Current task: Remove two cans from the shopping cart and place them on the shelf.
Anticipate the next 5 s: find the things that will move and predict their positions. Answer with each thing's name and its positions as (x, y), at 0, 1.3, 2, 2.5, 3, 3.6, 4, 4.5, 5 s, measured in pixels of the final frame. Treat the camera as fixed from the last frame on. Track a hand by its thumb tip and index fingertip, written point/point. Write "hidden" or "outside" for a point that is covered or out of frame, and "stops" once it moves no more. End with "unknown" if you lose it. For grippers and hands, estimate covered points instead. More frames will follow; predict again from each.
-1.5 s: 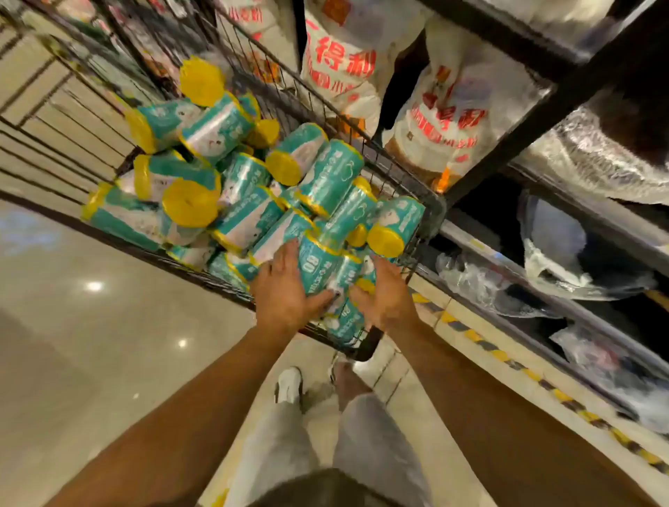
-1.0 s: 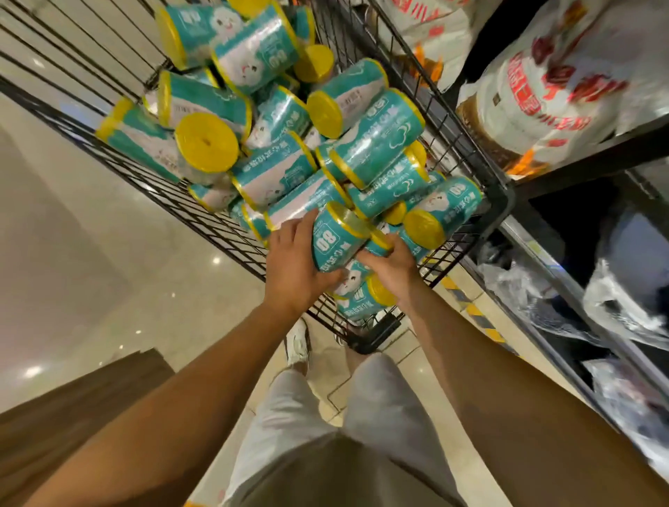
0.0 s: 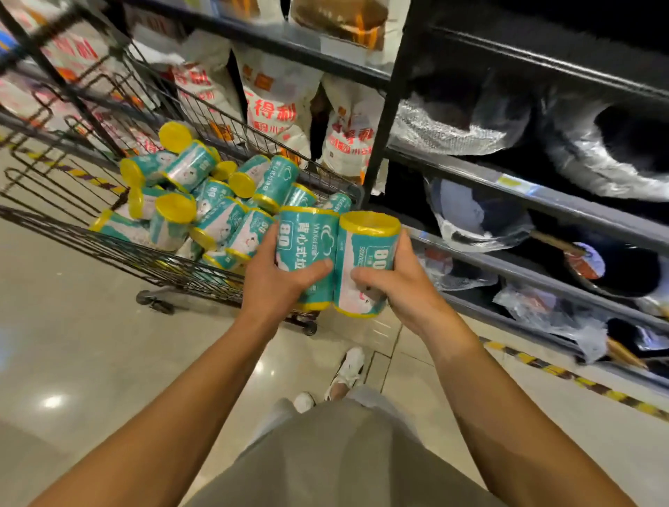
teal can with yellow ends: (306, 257) outside outside outside outside outside outside outside outside
teal can with yellow ends: (365, 263) outside outside outside outside outside outside outside outside
left hand: (330, 266)/(302, 229) outside outside outside outside outside outside outside outside
right hand: (349, 274)/(365, 233) outside outside outside outside outside outside outside outside

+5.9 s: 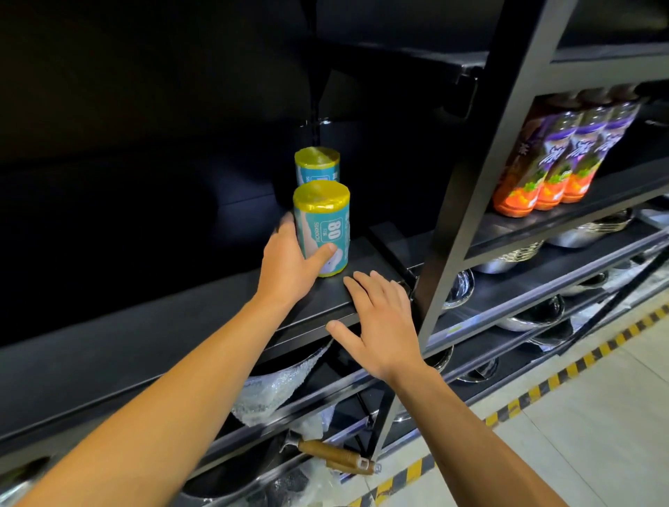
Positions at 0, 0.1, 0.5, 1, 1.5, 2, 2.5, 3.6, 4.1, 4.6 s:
teal can with yellow ends: (322, 228) (327, 223) (338, 208) stops
left hand: (332, 246)/(303, 222) (336, 239)/(305, 212) (344, 224)/(315, 209) (339, 244)/(312, 221) (237, 479)/(212, 426) outside unknown
right hand: (332, 318)/(347, 276) (332, 318)/(347, 276) (332, 317)/(347, 276) (333, 315)/(348, 276) (256, 457)/(262, 399) outside unknown

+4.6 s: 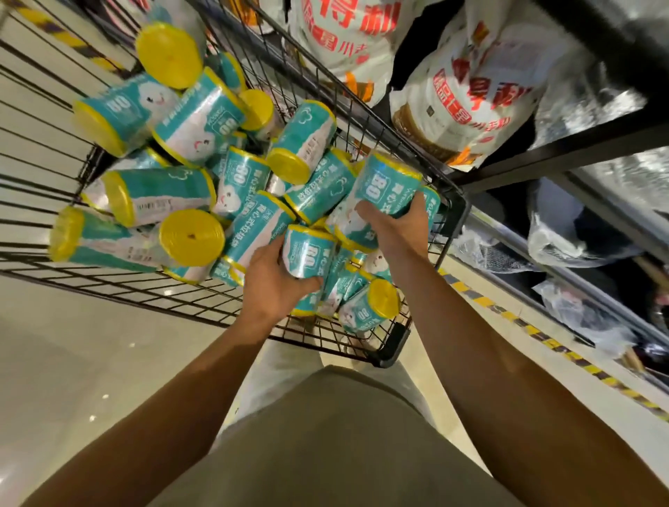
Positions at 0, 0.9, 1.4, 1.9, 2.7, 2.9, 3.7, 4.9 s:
teal can with yellow ends: (307, 268) (547, 381) outside outside outside outside outside outside
teal can with yellow ends: (374, 201) outside outside outside outside outside outside outside
left hand: (323, 282)/(301, 249) (605, 449)/(613, 403) outside outside outside outside outside outside
right hand: (363, 208)/(391, 198) outside/(647, 475) outside outside outside outside outside outside

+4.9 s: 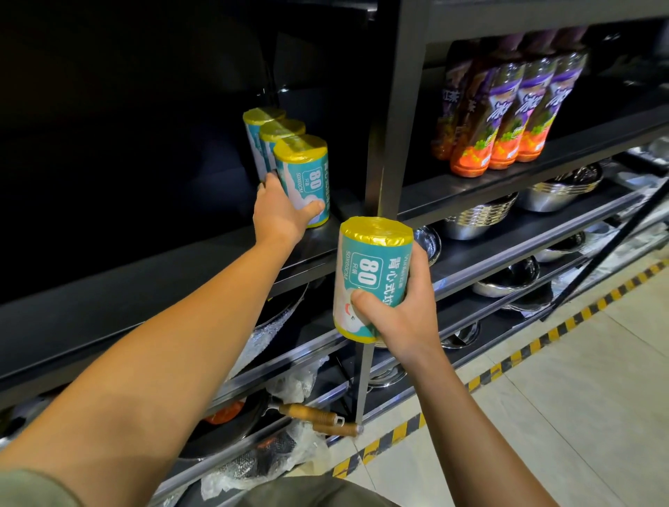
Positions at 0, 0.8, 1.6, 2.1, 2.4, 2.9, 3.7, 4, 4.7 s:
teal can with yellow ends: (304, 182) (294, 166) (294, 166) (294, 166) (294, 166) (294, 166) (294, 166) hidden hidden
teal can with yellow ends: (372, 279) (321, 286) (320, 210) (323, 205) (319, 201) (315, 198) (234, 250) hidden hidden
left hand: (321, 201)/(281, 179) (333, 272)/(319, 232) (336, 240)/(306, 205) (337, 231)/(304, 200) (332, 228)/(302, 198) (328, 228)/(299, 204) outside outside unknown
right hand: (355, 298)/(382, 243) (327, 298)/(345, 241) (333, 294)/(378, 227) (336, 293)/(380, 227) (338, 291)/(380, 225) (337, 295)/(378, 231) outside outside unknown

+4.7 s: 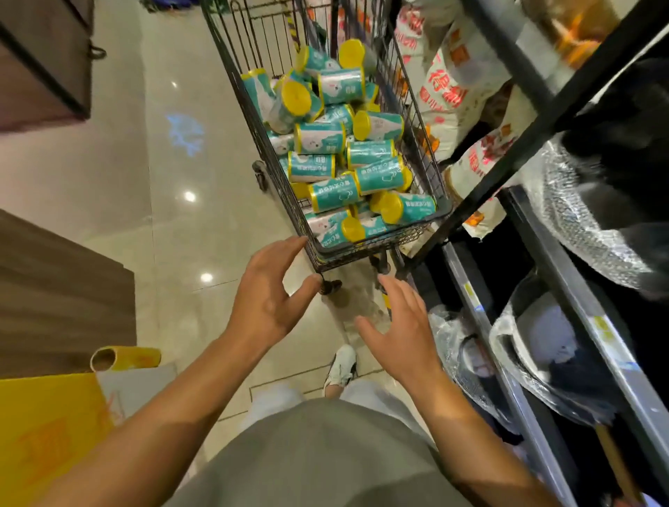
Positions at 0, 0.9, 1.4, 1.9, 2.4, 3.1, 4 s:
teal can with yellow ends: (334, 192) (334, 192) (341, 193) (334, 192) (359, 154) (342, 201) outside
teal can with yellow ends: (341, 232) (341, 232) (336, 232) (354, 207) (391, 193) (355, 248) outside
left hand: (316, 276)/(304, 240) (324, 166)/(328, 159) (330, 199)/(332, 183) (335, 194)/(327, 187) (359, 158)/(366, 148) (341, 197)/(364, 184) outside
right hand: (358, 315)/(380, 273) (337, 206)/(362, 203) (334, 236)/(363, 222) (351, 203)/(377, 198) (419, 169)/(405, 178) (370, 234)/(383, 238) outside

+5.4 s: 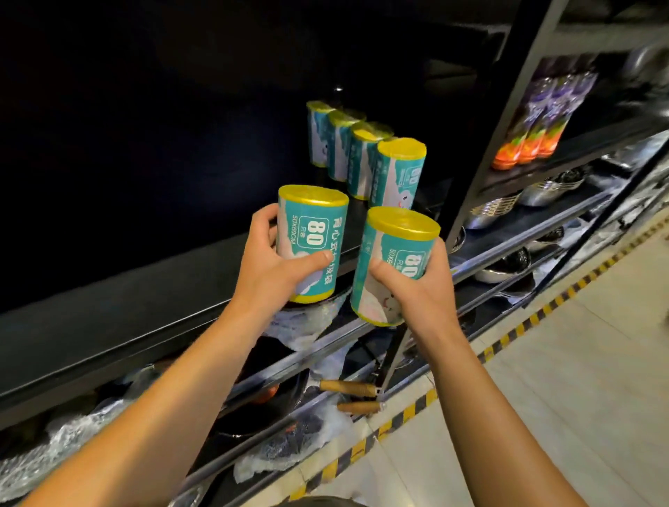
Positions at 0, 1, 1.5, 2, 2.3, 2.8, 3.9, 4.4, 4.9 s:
teal can with yellow ends: (311, 244) (308, 181) (302, 151) (294, 142) (293, 141) (299, 115) stops
teal can with yellow ends: (393, 266) (384, 210) (376, 193) (364, 192) (358, 190) (344, 181) (310, 153) (315, 151) (317, 151)
left hand: (327, 257)/(293, 211) (320, 187)/(279, 140) (314, 153)/(278, 118) (306, 143)/(269, 110) (306, 143)/(271, 111) (325, 152)/(328, 140) (318, 153)/(289, 124) (321, 150)/(291, 124) (297, 210)/(274, 191)
right hand: (369, 263)/(399, 235) (358, 218)/(385, 189) (355, 206)/(378, 176) (344, 205)/(368, 173) (340, 205)/(363, 174) (322, 194)/(348, 164) (322, 232)/(323, 219) (321, 234)/(321, 220) (319, 238)/(322, 215)

